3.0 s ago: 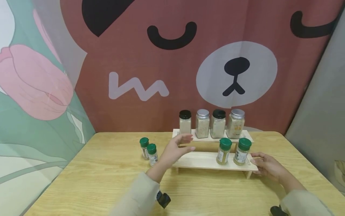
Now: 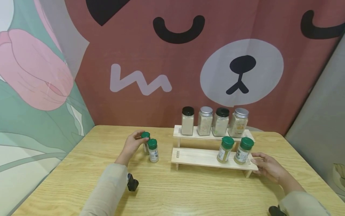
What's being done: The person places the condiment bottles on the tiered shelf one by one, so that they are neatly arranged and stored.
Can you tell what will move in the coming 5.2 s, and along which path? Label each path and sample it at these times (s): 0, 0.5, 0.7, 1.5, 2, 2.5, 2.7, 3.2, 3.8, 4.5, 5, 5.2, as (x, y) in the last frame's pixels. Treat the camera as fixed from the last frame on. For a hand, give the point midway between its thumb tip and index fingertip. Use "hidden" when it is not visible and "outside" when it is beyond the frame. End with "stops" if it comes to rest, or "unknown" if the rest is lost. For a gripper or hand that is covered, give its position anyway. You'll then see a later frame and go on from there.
green-capped spice bottle with darker contents: (146, 143) (142, 140) (140, 139) (140, 133) (146, 133) (159, 137) (164, 140) (178, 145) (194, 147) (207, 148) stops
left hand: (148, 135) (142, 132) (140, 130) (140, 123) (146, 122) (160, 127) (166, 129) (179, 134) (197, 136) (212, 139) stops

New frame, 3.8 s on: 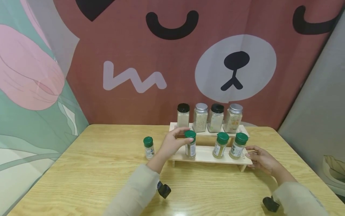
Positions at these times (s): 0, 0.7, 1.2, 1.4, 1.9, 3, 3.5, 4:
green-capped spice bottle with darker contents: (190, 144) (203, 145) stops
left hand: (193, 134) (207, 135) (209, 135) (209, 135) (208, 135) (183, 131) (168, 130) (155, 131)

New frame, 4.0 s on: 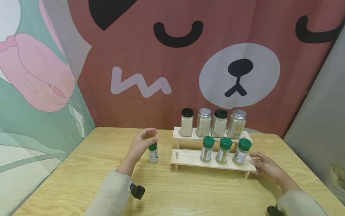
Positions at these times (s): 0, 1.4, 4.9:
green-capped spice bottle with pale contents: (153, 152) (155, 152) (187, 147)
left hand: (159, 134) (156, 144) (192, 139)

